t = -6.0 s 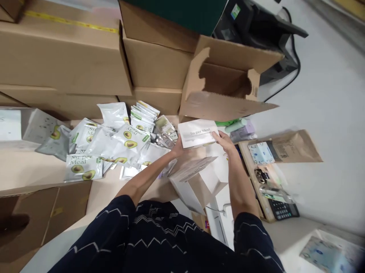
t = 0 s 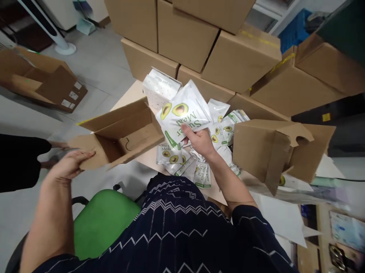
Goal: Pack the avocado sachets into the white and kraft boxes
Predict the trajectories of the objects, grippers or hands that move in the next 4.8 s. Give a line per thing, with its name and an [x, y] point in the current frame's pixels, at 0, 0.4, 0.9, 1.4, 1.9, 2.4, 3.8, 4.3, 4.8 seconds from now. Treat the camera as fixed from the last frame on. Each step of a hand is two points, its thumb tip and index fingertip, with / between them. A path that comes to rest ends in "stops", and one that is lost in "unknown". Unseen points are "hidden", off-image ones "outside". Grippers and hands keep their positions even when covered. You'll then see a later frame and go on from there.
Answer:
kraft box with yellow tape: [123, 136] [150, 136] [140, 140] [136, 136] [141, 134] [141, 132] [143, 134] [144, 135] [136, 139]
avocado sachet: [182, 114] [133, 137] [124, 152] [126, 153] [127, 150] [126, 148] [124, 150] stops
avocado sachet: hidden hidden hidden hidden [170, 153] [201, 137] [130, 148] stops
avocado sachet: hidden hidden hidden hidden hidden [167, 153] [171, 156] [171, 156] [143, 123]
left hand: [99, 151]/[93, 154] [129, 159]/[122, 165] [118, 161]/[95, 152] [124, 158]/[130, 154] [131, 155]/[131, 153] [134, 154]/[134, 155] [132, 154]/[132, 148] stops
right hand: [181, 124]/[181, 132] [144, 144]/[150, 147] [137, 166]/[132, 160] [139, 144]/[140, 144] [174, 158]/[176, 161] [209, 144]/[206, 141] [174, 153]/[180, 149] [177, 154]/[177, 153] [153, 124]/[153, 124]

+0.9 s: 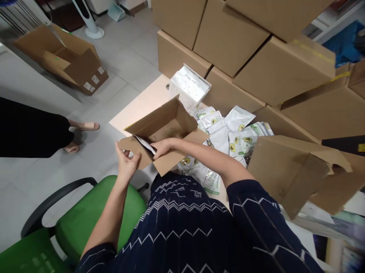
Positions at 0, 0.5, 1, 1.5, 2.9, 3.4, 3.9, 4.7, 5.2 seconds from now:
kraft box with yellow tape: [163, 135] [158, 131] [163, 129] [163, 127] [165, 130] [166, 131] [158, 134] [165, 131] [165, 129]
avocado sachet: hidden hidden [186, 153] [237, 147] [152, 142] [152, 143] [153, 143] hidden hidden
avocado sachet: hidden hidden hidden [196, 155] [186, 156] [187, 157] [183, 122] [163, 133] [155, 137]
left hand: [141, 153]/[121, 139] [146, 151]/[151, 147] [153, 149]/[151, 146] [155, 149]/[154, 149] [154, 148]/[153, 141] [154, 148]/[153, 142] [154, 148]/[153, 141] [153, 148]/[157, 133] [157, 146]/[159, 140]
right hand: [156, 161]/[151, 153] [168, 140]/[167, 140] [188, 159]/[190, 162] [246, 155]/[240, 151] [190, 154]/[196, 151] [194, 155]/[194, 155] [191, 124]/[188, 123] unknown

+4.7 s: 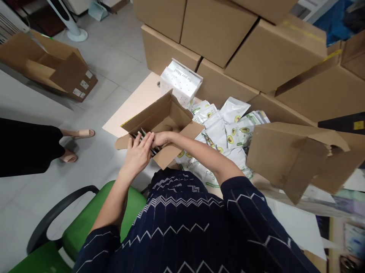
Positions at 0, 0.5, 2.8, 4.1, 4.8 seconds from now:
avocado sachet: [156, 133] [149, 138] hidden hidden hidden
avocado sachet: [190, 158] [190, 158] [152, 136] hidden hidden
avocado sachet: hidden hidden [202, 161] [158, 139] [157, 137]
left hand: [149, 149]/[151, 134] [153, 147]/[155, 140] [151, 145]/[154, 140] [153, 145]/[154, 128] [155, 144]/[158, 137]

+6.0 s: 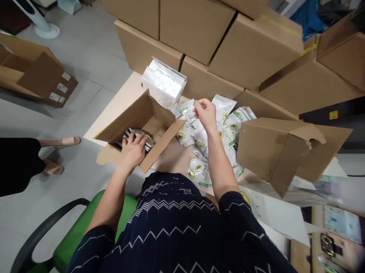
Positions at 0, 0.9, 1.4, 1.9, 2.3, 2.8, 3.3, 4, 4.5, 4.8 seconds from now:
avocado sachet: hidden [186, 139] [151, 116] [149, 128] [148, 136] [152, 135] hidden hidden hidden hidden
avocado sachet: hidden hidden hidden hidden hidden [182, 133] [182, 141] [218, 110] [145, 121] [146, 129]
right hand: [192, 103]/[189, 105] [192, 137]/[189, 138] [165, 111]/[162, 112] unknown

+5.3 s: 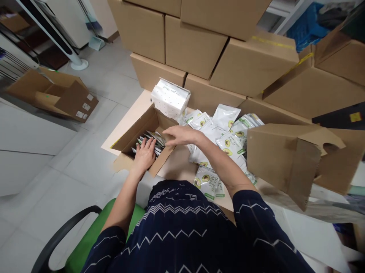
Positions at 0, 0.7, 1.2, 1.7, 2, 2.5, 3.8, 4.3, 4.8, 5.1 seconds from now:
kraft box with yellow tape: [147, 141] [161, 153] [160, 156] stops
avocado sachet: hidden hidden hidden [236, 165] [238, 163] [239, 163] [173, 148] [174, 148] hidden hidden
left hand: [152, 152]/[155, 140] [159, 156]/[166, 147] [166, 157]/[172, 151] [165, 157]/[170, 152] [165, 156]/[170, 151] [165, 156]/[170, 151] [169, 156]/[171, 154] [169, 156]/[174, 147] stops
right hand: [166, 144]/[162, 138] [180, 164]/[177, 164] [209, 147]/[201, 146] [223, 159]/[232, 154] [233, 161]/[232, 149] [239, 156]/[236, 156] [175, 148]/[174, 146] [173, 157]/[170, 154] [222, 145]/[221, 146] [223, 145]/[222, 145]

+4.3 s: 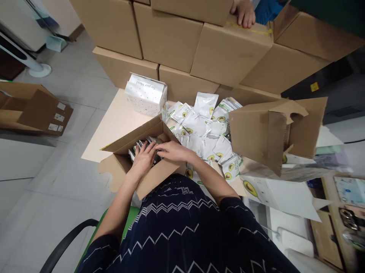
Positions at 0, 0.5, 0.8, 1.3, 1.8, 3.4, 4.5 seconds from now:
avocado sachet: [217, 130] [216, 127] [216, 127] [219, 123] [178, 128] [161, 143] hidden
left hand: [155, 153]/[159, 143] [154, 152]/[158, 145] [154, 152]/[158, 145] [154, 152]/[158, 145] [155, 153]/[158, 146] [153, 155]/[159, 149] [149, 158]/[152, 151]
right hand: [157, 153]/[154, 151] [206, 133]/[206, 134] [208, 133]/[207, 133] [212, 121]/[212, 119] [188, 134]/[183, 135] [196, 123]/[198, 124] unknown

